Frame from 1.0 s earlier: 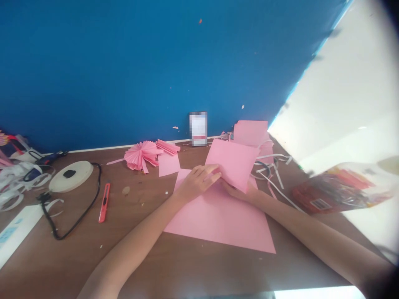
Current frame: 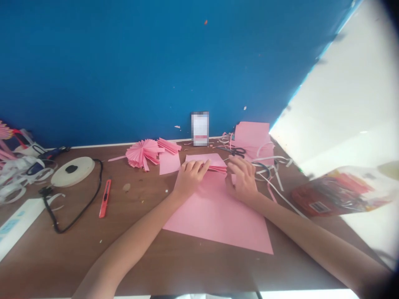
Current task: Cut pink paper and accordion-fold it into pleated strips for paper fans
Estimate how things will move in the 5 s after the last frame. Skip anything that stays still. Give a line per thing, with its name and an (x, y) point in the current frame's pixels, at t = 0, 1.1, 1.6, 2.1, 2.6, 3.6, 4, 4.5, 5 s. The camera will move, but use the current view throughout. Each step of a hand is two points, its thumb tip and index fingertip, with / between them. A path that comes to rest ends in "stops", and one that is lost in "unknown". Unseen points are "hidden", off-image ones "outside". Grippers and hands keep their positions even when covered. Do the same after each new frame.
left hand: (201, 171)/(210, 161) (206, 173)/(211, 170) (207, 176)/(209, 173) (210, 177)/(209, 174) (210, 176)/(208, 174) (207, 176)/(206, 176) stops
right hand: (231, 174)/(227, 163) (227, 176)/(216, 174) (231, 181)/(217, 176) (231, 177)/(219, 173) (220, 175)/(216, 175) (222, 178)/(214, 176) (223, 178)/(213, 176) stops

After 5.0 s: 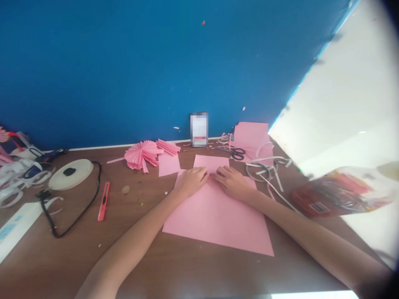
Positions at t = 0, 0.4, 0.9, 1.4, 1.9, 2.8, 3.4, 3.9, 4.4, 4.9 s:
small pink paper sheet with accordion pleats: (211, 166) (212, 167) (211, 166) (213, 166) (211, 167) (213, 165) (220, 157) (209, 161) (204, 163) (209, 166)
left hand: (208, 175)/(206, 177) (208, 177)/(207, 179) (207, 177)/(207, 178) (207, 177)/(207, 177) (206, 176)/(202, 174) (216, 180)/(215, 180) (211, 170)/(214, 168) (205, 170)/(214, 160) (204, 171)/(213, 163) (209, 175)/(212, 175)
right hand: (222, 181)/(210, 176) (220, 181)/(210, 177) (222, 181)/(211, 176) (223, 183)/(212, 179) (229, 185)/(225, 187) (227, 180)/(223, 180) (222, 182)/(212, 173) (225, 180)/(217, 175) (224, 178)/(216, 169) (225, 178)/(220, 176)

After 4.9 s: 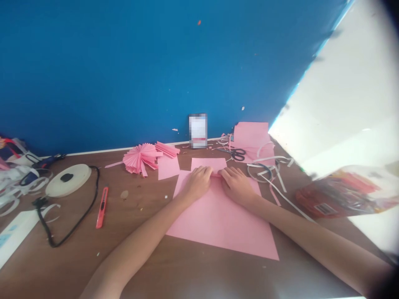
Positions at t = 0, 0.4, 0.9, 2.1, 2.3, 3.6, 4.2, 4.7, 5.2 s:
left hand: (210, 176)/(213, 177) (217, 181)/(216, 179) (215, 178)/(215, 178) (214, 177)/(211, 176) (213, 176)/(211, 175) (199, 180)/(199, 173) (200, 178)/(197, 178) (202, 179)/(207, 179) (197, 179)/(200, 182)

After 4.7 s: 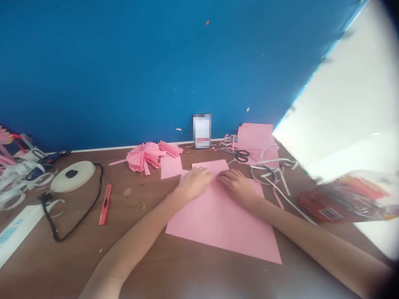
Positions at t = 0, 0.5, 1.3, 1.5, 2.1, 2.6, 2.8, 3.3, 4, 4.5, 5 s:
small pink paper sheet with accordion pleats: (211, 170) (210, 169) (210, 169) (210, 170) (210, 171) (209, 170) (209, 170) (210, 171) (208, 173) (209, 163) (209, 153)
left hand: (205, 179)/(209, 179) (200, 179)/(202, 182) (208, 176)/(200, 179) (205, 176)/(197, 181) (207, 178)/(196, 180) (201, 178)/(196, 182) (197, 181)/(195, 183) (199, 178)/(196, 182) (204, 177)/(193, 185) (224, 173)/(220, 188) (207, 164)/(210, 161)
right hand: (228, 182)/(217, 180) (228, 182)/(218, 181) (227, 184)/(212, 179) (226, 184)/(213, 180) (225, 184)/(211, 180) (224, 184)/(212, 180) (227, 184)/(217, 183) (229, 182)/(224, 184) (223, 178)/(222, 182) (226, 177)/(221, 177) (225, 184)/(212, 177)

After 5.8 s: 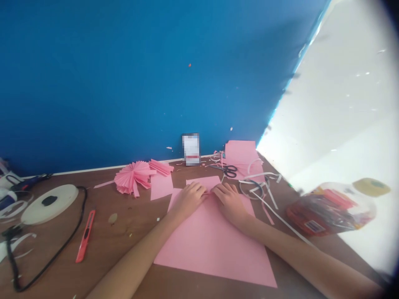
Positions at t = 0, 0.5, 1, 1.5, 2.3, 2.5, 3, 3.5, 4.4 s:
left hand: (206, 195)/(205, 195) (203, 190)/(206, 191) (207, 195)/(205, 193) (200, 191)/(203, 190) (206, 197)/(208, 194) (203, 195)/(204, 195) (199, 191)/(201, 191) (203, 194)/(206, 193) (200, 193)/(208, 190)
right hand: (222, 195)/(212, 195) (218, 193)/(210, 190) (216, 193)/(210, 190) (213, 196)/(209, 191) (217, 195)/(213, 197) (220, 196)/(213, 196) (220, 193)/(215, 193) (220, 198)/(208, 195) (222, 197)/(208, 190)

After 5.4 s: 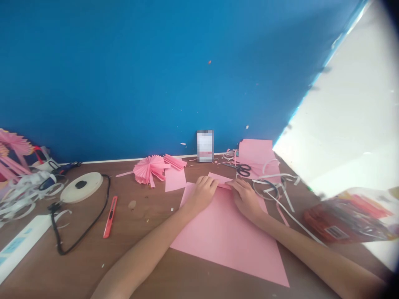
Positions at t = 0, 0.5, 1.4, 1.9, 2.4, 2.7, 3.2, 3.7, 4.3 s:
left hand: (212, 188)/(218, 184) (211, 189)/(216, 186) (217, 189)/(212, 188) (218, 190)/(214, 190) (218, 190)/(215, 192) (218, 190)/(215, 191) (217, 190)/(215, 189) (216, 189)/(215, 193) (218, 189)/(215, 190)
right hand: (238, 191)/(225, 185) (233, 188)/(226, 183) (230, 190)/(224, 185) (233, 193)/(224, 187) (230, 195)/(224, 193) (228, 195)/(224, 195) (229, 194)/(225, 194) stops

